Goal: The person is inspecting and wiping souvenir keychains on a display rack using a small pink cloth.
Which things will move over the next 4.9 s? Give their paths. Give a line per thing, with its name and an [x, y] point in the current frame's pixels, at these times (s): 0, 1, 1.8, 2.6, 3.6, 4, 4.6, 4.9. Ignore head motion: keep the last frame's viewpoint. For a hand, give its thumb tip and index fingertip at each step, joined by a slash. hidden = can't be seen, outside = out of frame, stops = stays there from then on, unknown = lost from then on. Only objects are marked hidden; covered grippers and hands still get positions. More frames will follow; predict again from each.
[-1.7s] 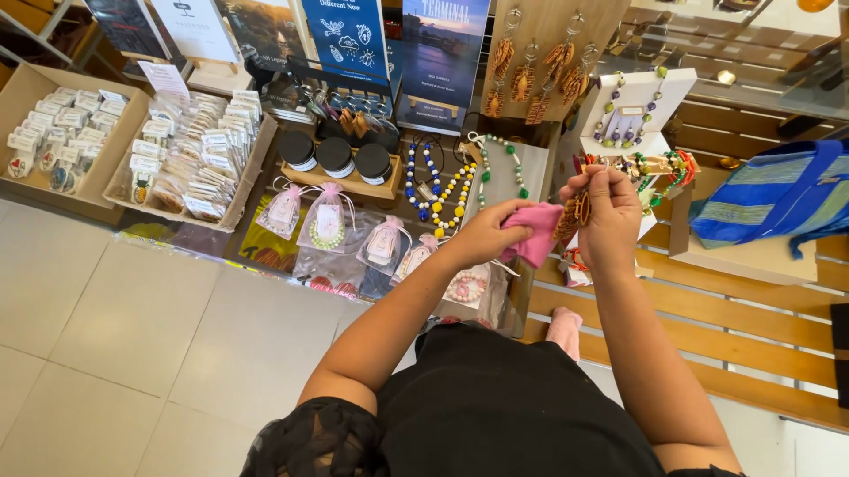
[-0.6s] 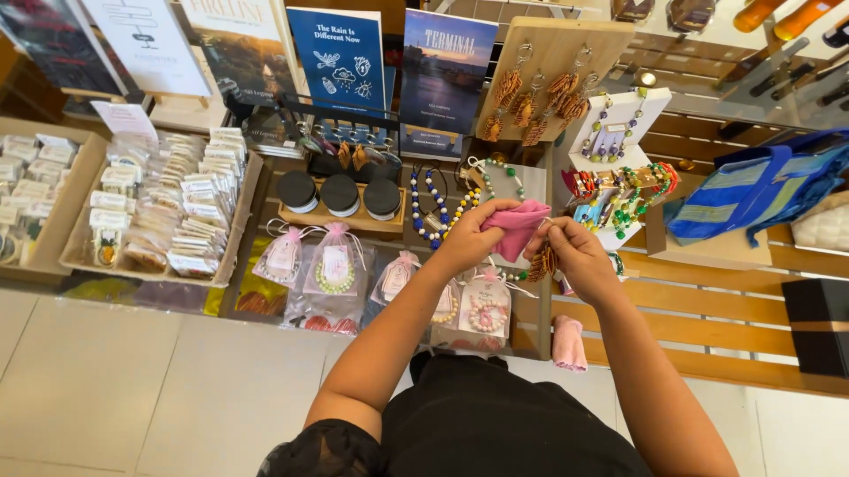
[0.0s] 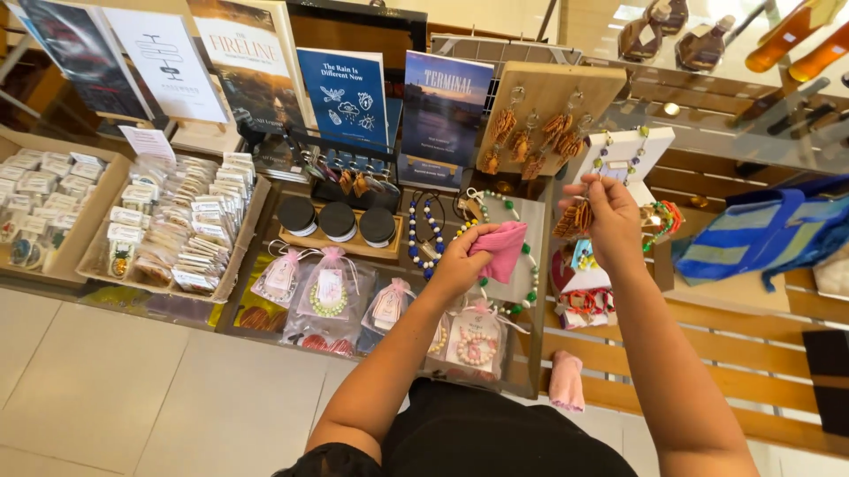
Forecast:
small pink cloth: [501, 248] [512, 241] [520, 257] [507, 274] [467, 303] [496, 291] [537, 244] [539, 245]
orange-brown wooden keychain: [573, 219] [550, 137] stops
left hand: [490, 254]/[501, 230] [502, 246]/[510, 223] [511, 262]/[519, 240] [503, 272]/[503, 251] [461, 298]/[457, 261] [502, 300]/[503, 270] [534, 241]/[531, 233] [538, 241]/[532, 231]
right hand: [596, 183]/[583, 181] [572, 98]/[567, 100] [599, 127]/[598, 128] [544, 268]/[526, 266] [477, 307]/[473, 296] [511, 280]/[502, 281] [591, 175]/[586, 172] [586, 135]/[588, 130]

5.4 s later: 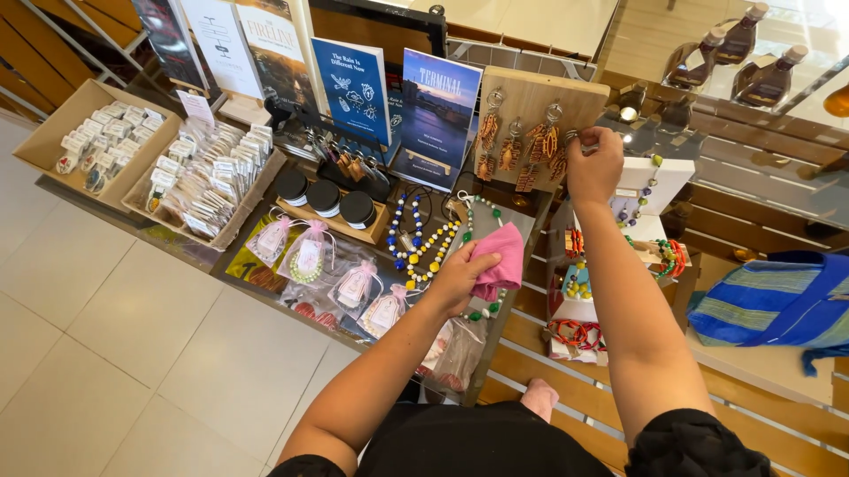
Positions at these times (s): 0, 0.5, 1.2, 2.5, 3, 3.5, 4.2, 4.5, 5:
small pink cloth: [499, 260] [498, 268] [502, 281] [423, 247] [423, 248] [424, 252] [443, 261] [451, 265] [462, 279]
orange-brown wooden keychain: [558, 164] [559, 164] [563, 168] [460, 301] [471, 293] [476, 287] [477, 285] [467, 280] [466, 272]
orange-brown wooden keychain: hidden hidden [561, 187] [390, 281] [413, 278] [426, 272] [417, 271] [398, 241] [398, 241]
left hand: [496, 254]/[499, 244] [494, 262]/[497, 252] [498, 276]/[504, 263] [418, 242]/[426, 235] [418, 244]/[426, 235] [418, 247]/[428, 239] [440, 256]/[447, 246] [451, 267]/[457, 245] [459, 271]/[472, 254]
right hand: [575, 138]/[584, 135] [576, 139]/[585, 137] [579, 139]/[584, 140] [485, 284]/[487, 277] [490, 265]/[491, 259] [492, 255]/[493, 251] [497, 258]/[496, 253] [497, 255]/[495, 248] [503, 241]/[500, 234]

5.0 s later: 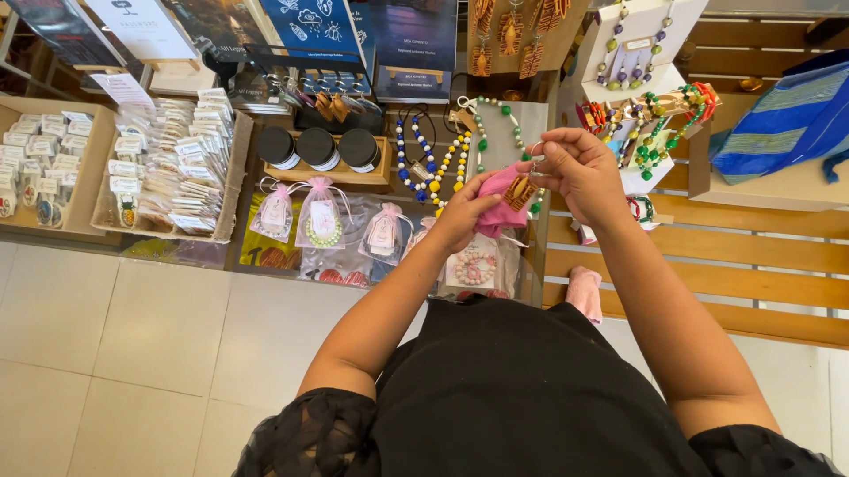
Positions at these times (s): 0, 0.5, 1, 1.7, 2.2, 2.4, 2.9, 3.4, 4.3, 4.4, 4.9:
small pink cloth: [501, 203] [521, 219] [519, 221] [513, 164] [537, 167] [545, 198] [513, 203] [538, 153] [543, 146] [546, 128] [539, 162]
orange-brown wooden keychain: [519, 193] [533, 194] [532, 200] [535, 198] [539, 197] [543, 194] [553, 188] [542, 185] [566, 182] [555, 180] [537, 178]
left hand: [498, 196]/[504, 173] [523, 203]/[526, 187] [526, 210]/[524, 199] [517, 185]/[513, 154] [520, 194]/[536, 161] [523, 222]/[546, 187] [498, 224]/[515, 199] [521, 175]/[531, 131] [520, 178]/[532, 126] [526, 164]/[537, 109] [524, 193]/[541, 150]
right hand: [551, 147]/[544, 140] [566, 147]/[564, 139] [554, 178]/[549, 166] [565, 173]/[551, 176] [581, 156]/[563, 158] [585, 152]/[570, 155] [599, 148]/[585, 149] [569, 159]/[555, 153] [629, 120]/[612, 135] [613, 124]/[586, 113] [600, 121]/[579, 128]

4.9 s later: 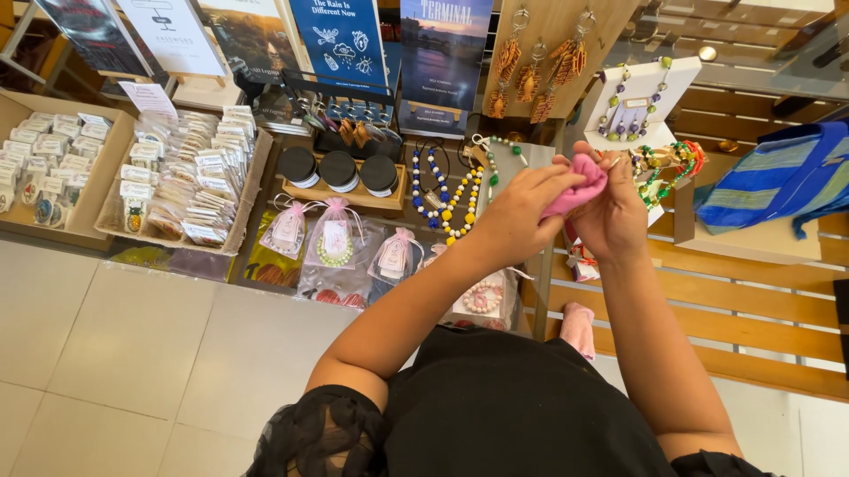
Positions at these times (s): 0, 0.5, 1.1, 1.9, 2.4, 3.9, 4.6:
small pink cloth: [577, 187] [516, 202] [510, 208] [529, 170] [520, 172] [483, 217] [513, 211]
orange-brown wooden keychain: [566, 204] [550, 201] [579, 179] [567, 77] [565, 78] hidden hidden
orange-brown wooden keychain: [523, 212] [523, 212] [523, 212] [523, 212] [523, 212] [523, 212] [542, 227]
left hand: [559, 215]/[581, 176] [504, 220]/[518, 187] [498, 214]/[513, 186] [520, 178]/[528, 153] [512, 180]/[518, 153] [474, 225]/[485, 197] [505, 221]/[510, 177]
right hand: [628, 158]/[610, 162] [610, 161]/[592, 164] [613, 129]/[599, 125] [591, 26]/[588, 33] [589, 34]/[584, 38] [541, 210]/[540, 199] [572, 200]/[563, 207]

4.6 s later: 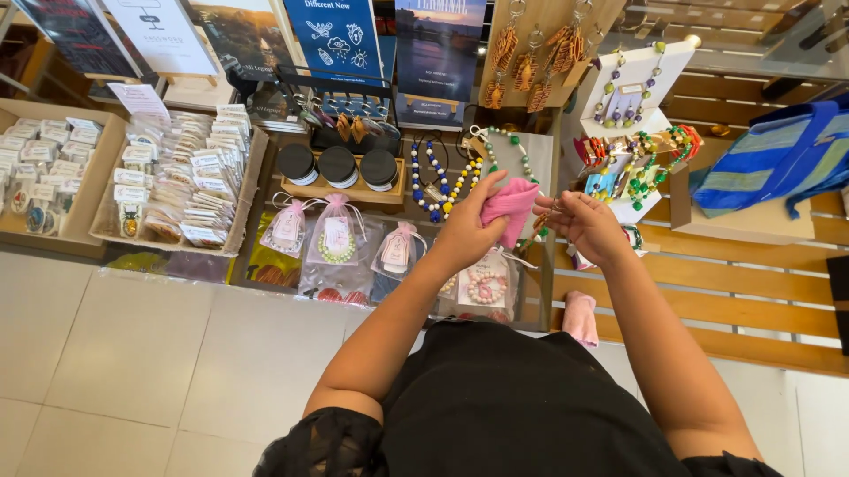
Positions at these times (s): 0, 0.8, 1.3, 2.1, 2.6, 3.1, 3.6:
small pink cloth: [511, 208] [590, 176] [583, 202] [612, 188] [594, 183] [541, 190] [513, 193]
orange-brown wooden keychain: [540, 223] [577, 196] [605, 176] [638, 191] [607, 206] [565, 209] [556, 199]
left hand: [503, 219]/[506, 173] [575, 203]/[591, 171] [562, 225]/[582, 197] [594, 213]/[614, 177] [576, 205]/[598, 167] [530, 207]/[547, 175] [502, 205]/[517, 176]
right hand: [569, 195]/[560, 202] [603, 176]/[595, 175] [647, 155]/[637, 158] [686, 139]/[679, 133] [638, 155]/[623, 154] [582, 172]/[570, 178] [581, 172]/[574, 174]

